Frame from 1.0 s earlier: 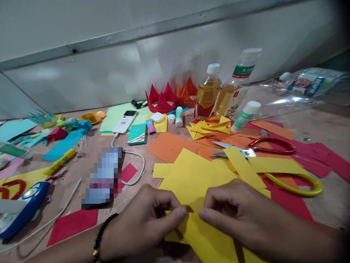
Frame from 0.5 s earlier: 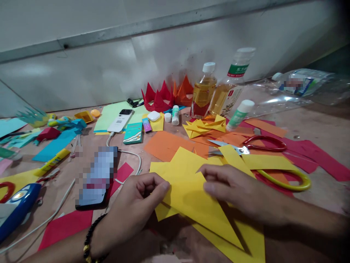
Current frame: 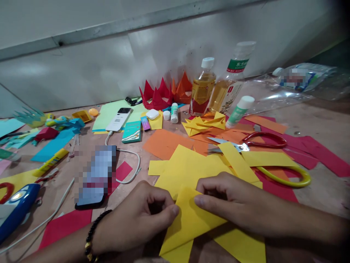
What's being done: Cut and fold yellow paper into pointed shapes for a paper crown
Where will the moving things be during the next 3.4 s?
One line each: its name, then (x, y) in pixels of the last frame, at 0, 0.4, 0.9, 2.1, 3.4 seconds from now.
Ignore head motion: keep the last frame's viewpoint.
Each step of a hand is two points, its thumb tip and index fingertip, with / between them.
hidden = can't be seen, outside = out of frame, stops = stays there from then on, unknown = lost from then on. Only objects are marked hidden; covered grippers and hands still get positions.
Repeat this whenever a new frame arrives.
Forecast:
folded yellow paper: (189, 221) (186, 234) (187, 218) (202, 238) (192, 217)
left hand: (184, 212)/(165, 228) (183, 203)/(175, 219) (182, 198)/(178, 214) (192, 214)/(180, 251) (185, 195)/(177, 212)
right hand: (188, 205)/(212, 211) (188, 213)/(204, 230) (189, 208)/(214, 225) (188, 222)/(192, 228) (266, 154)/(252, 143)

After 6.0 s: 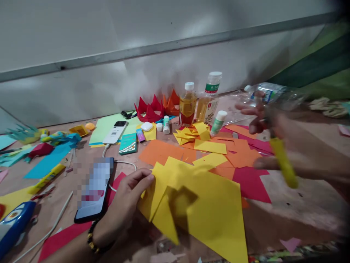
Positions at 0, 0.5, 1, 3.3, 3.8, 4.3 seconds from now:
folded yellow paper: (160, 201) (156, 212) outside outside outside outside
scissors with red and yellow handles: (275, 139) (327, 226) outside outside outside outside
left hand: (156, 174)/(154, 181) (174, 205)/(171, 186) outside outside outside outside/(227, 259)

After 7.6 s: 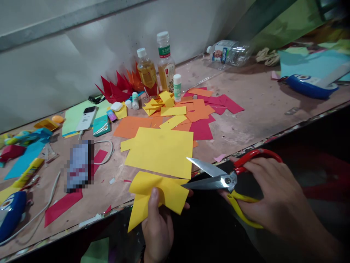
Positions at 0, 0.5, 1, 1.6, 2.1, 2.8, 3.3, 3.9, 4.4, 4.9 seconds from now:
folded yellow paper: (156, 195) (167, 201) (171, 199) (175, 211) (138, 163) (134, 144) (142, 138) (141, 141) (136, 149) (136, 139)
scissors with red and yellow handles: (236, 183) (224, 187) (218, 191) (253, 151) (229, 136) (201, 118) stops
left hand: (161, 180)/(169, 184) (174, 192)/(170, 189) (173, 192)/(168, 192) (176, 202)/(170, 204) (155, 160)/(151, 176) (145, 140)/(149, 148) (130, 128)/(141, 134) (132, 133)/(134, 128) (135, 133)/(136, 133) (136, 139)/(135, 135)
right hand: (229, 183)/(235, 166) (225, 189)/(227, 172) (227, 200)/(222, 180) (239, 166)/(253, 145) unknown

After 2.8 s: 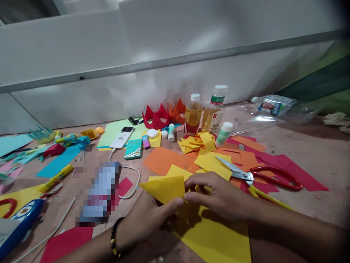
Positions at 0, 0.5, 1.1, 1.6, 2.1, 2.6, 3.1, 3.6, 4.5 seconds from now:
folded yellow paper: (168, 191) (180, 187) (179, 192) (171, 201) (175, 188) (186, 224) (203, 236) (199, 231) (197, 227)
left hand: (187, 197)/(182, 201) (173, 175)/(175, 176) (173, 180)/(170, 168) (176, 182)/(171, 176) (178, 192)/(171, 179) (191, 205)/(178, 216) (195, 224)/(172, 244) (189, 207)/(187, 235) (185, 206)/(180, 231)
right hand: (184, 196)/(186, 196) (184, 184)/(194, 190) (194, 178)/(185, 175) (199, 202)/(180, 209) (189, 190)/(194, 193) (183, 205)/(189, 204) (190, 231)/(196, 224) (182, 203)/(200, 212) (179, 202)/(205, 211)

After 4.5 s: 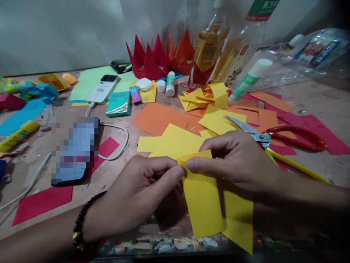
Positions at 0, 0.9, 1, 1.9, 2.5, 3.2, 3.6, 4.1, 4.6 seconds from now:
folded yellow paper: (201, 194) (200, 193) (200, 192) (188, 165) (179, 157) (175, 150) (176, 151) (180, 137) (181, 134)
left hand: (186, 169)/(178, 197) (187, 171)/(179, 195) (186, 172)/(178, 196) (180, 153)/(181, 168) (165, 142)/(169, 160) (158, 135)/(163, 149) (158, 135)/(163, 146) (179, 152)/(172, 170) (182, 153)/(181, 173)
right hand: (180, 165)/(211, 174) (179, 166)/(198, 173) (180, 167)/(200, 174) (178, 160)/(212, 171) (179, 173)/(205, 176) (182, 170)/(201, 171) (179, 171)/(186, 173) (183, 160)/(193, 160) (186, 159)/(200, 154)

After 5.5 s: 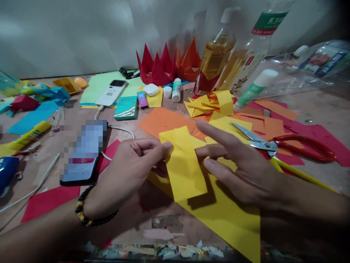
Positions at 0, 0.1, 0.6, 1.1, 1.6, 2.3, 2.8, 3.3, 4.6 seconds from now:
folded yellow paper: (184, 164) (184, 166) (193, 189) (194, 190) (196, 183) (180, 155) (199, 175) (196, 183) (172, 181)
left hand: (175, 143)/(173, 160) (175, 144)/(174, 161) (190, 166)/(184, 185) (190, 166)/(187, 185) (194, 169)/(192, 184) (177, 143)/(174, 155) (184, 150)/(187, 151) (190, 163)/(188, 182) (180, 145)/(176, 157)
right hand: (198, 166)/(185, 127) (204, 166)/(187, 139) (189, 162)/(193, 173) (189, 164)/(190, 170) (195, 152)/(206, 172) (191, 166)/(191, 171) (201, 160)/(208, 162) (195, 156)/(205, 168) (183, 205)/(204, 222)

